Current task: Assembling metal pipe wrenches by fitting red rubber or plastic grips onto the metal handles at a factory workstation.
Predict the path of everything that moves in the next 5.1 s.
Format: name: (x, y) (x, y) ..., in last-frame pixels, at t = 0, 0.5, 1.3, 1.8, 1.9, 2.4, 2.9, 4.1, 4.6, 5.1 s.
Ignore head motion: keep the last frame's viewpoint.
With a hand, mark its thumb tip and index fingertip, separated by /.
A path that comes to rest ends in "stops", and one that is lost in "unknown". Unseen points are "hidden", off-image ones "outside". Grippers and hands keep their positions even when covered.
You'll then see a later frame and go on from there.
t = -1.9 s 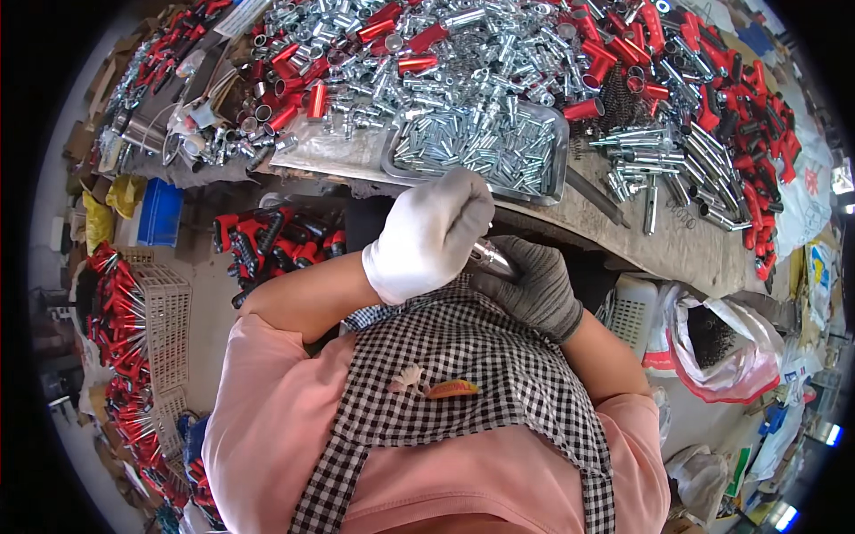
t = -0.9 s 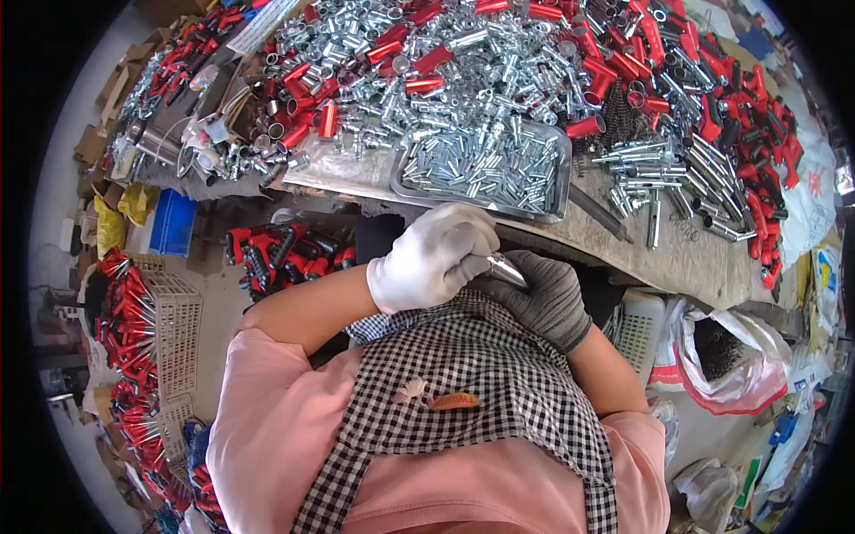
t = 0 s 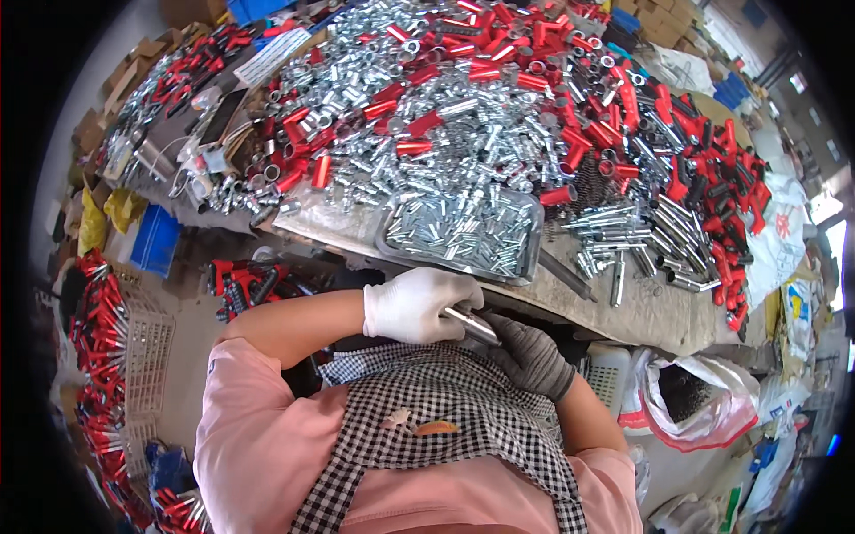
silver metal barrel tube: (472, 326) (540, 311) (465, 302) (472, 322) (456, 325) (435, 359) hidden hidden hidden hidden
red metal T-shaped sleeve: (557, 196) (511, 211) (430, 239) (470, 259) (456, 266) (458, 297) (481, 310) (465, 285) (493, 282) (479, 341)
red and black pistol grip: hidden hidden hidden hidden hidden hidden hidden hidden (680, 261) (538, 354)
dark coil spring: hidden hidden hidden hidden hidden hidden (508, 303) (484, 280) hidden hidden
left hand: (462, 323)/(471, 298) (568, 194)/(568, 177) (422, 236)/(435, 215) (460, 244)/(483, 228) (444, 237)/(474, 243) (464, 315)/(474, 314) (476, 334)/(468, 312) (483, 298)/(468, 279) (496, 292)/(484, 275) (459, 358)/(454, 340)
right hand: (491, 352)/(488, 314) (546, 356)/(543, 324) (492, 345)/(469, 323) (472, 337)/(457, 309) (455, 344)/(446, 308) (544, 234)/(560, 221) (517, 306)/(511, 285) (677, 181)/(673, 166) (684, 246)/(675, 220) (532, 365)/(519, 334)

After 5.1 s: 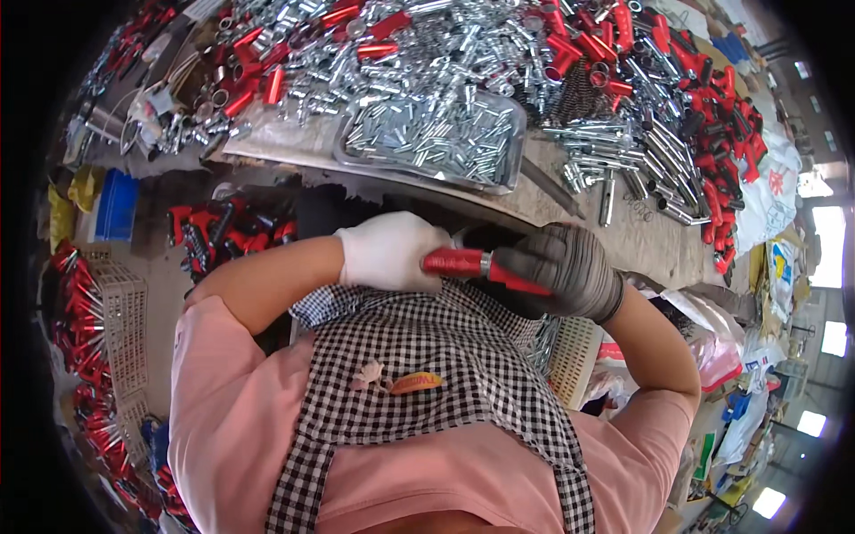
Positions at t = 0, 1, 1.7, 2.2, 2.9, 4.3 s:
red metal T-shaped sleeve: (453, 263) (417, 275) (429, 293) (427, 267) (433, 256) (429, 221)
red and black pistol grip: (522, 276) (471, 291) (489, 311) (488, 287) (500, 279) (483, 307)
left hand: (431, 283)/(425, 262) (408, 305)/(402, 278) (404, 317)/(396, 300) (391, 266)/(387, 258) (390, 251)/(385, 239) (397, 174)/(391, 168)
right hand: (515, 289)/(499, 253) (463, 308)/(451, 265) (489, 314)/(461, 287) (476, 309)/(460, 264) (481, 303)/(468, 252) (491, 253)/(429, 250)

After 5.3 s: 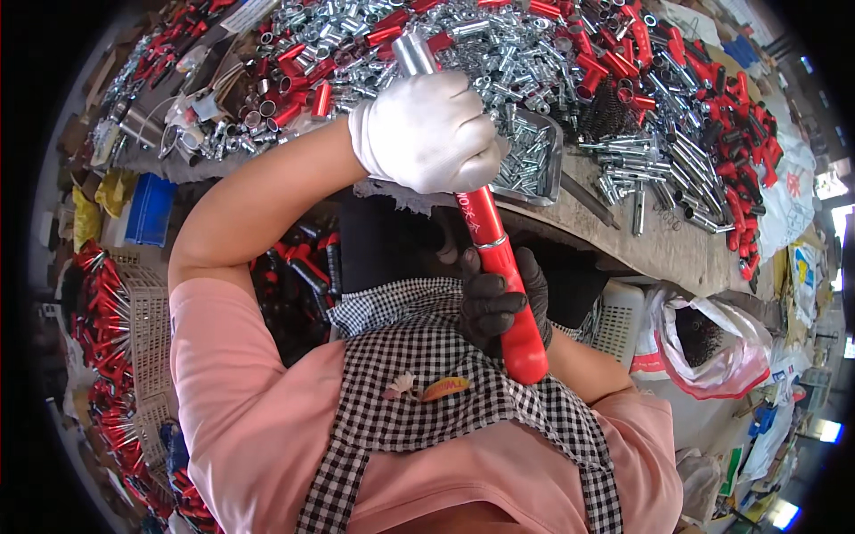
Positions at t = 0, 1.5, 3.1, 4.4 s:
silver metal barrel tube: (438, 109) (413, 172) (414, 226) (407, 146)
red metal T-shaped sleeve: (480, 214) (478, 228) (474, 257) (445, 200)
red and black pistol grip: (514, 310) (525, 298) (522, 302) (475, 256)
left hand: (472, 149)/(473, 142) (438, 201)/(433, 193) (445, 239)/(436, 234) (370, 111)/(388, 122)
right hand: (537, 254)/(466, 249) (543, 269)/(494, 255) (506, 298)/(497, 280) (468, 255)/(475, 208)

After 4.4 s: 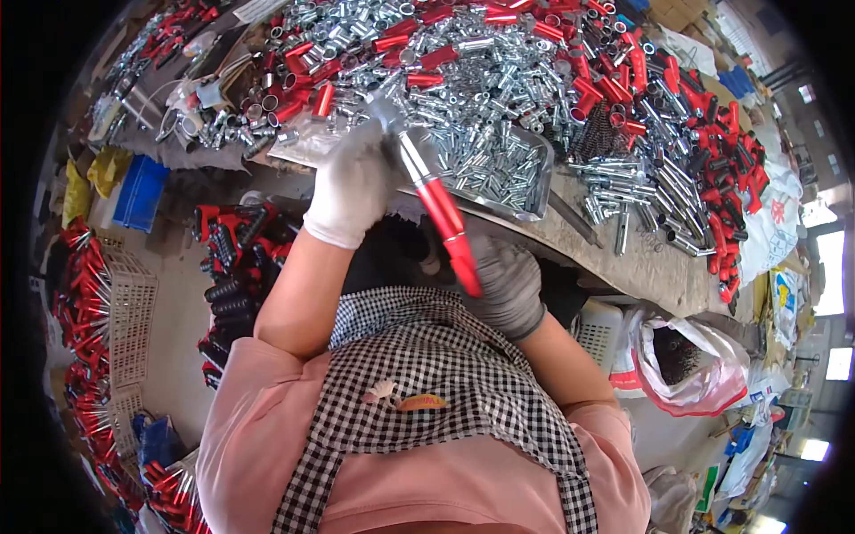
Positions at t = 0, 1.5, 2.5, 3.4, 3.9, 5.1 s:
silver metal barrel tube: (410, 154) (441, 248) (368, 211) (410, 240) (412, 235) (413, 260)
silver threaded collar: hidden hidden hidden (426, 206) (459, 198) (415, 236)
left hand: (379, 116)/(394, 128) (450, 265)/(464, 235) (375, 225)/(384, 209) (423, 264)/(419, 239) (422, 258)/(416, 238) (433, 281)/(432, 254)
right hand: (457, 264)/(469, 219) (463, 250)/(447, 225) (328, 43)/(334, 42) (420, 249)/(422, 193) (465, 215)/(454, 175) (423, 260)/(411, 200)

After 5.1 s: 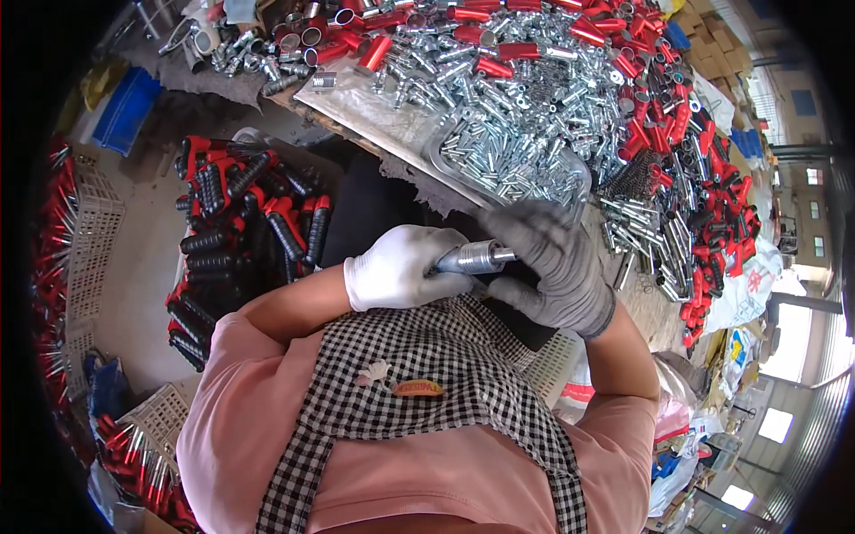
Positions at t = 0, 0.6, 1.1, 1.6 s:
silver metal barrel tube: (445, 263) (442, 268) (427, 254) (400, 227)
silver threaded collar: (481, 258) (471, 269) (459, 273) (349, 214)
left hand: (463, 290)/(466, 261) (452, 291)/(458, 262) (453, 287)/(471, 254) (419, 266)/(424, 261)
right hand: (482, 284)/(486, 219) (476, 292)/(476, 250) (404, 304)/(401, 267) (498, 286)/(482, 235)

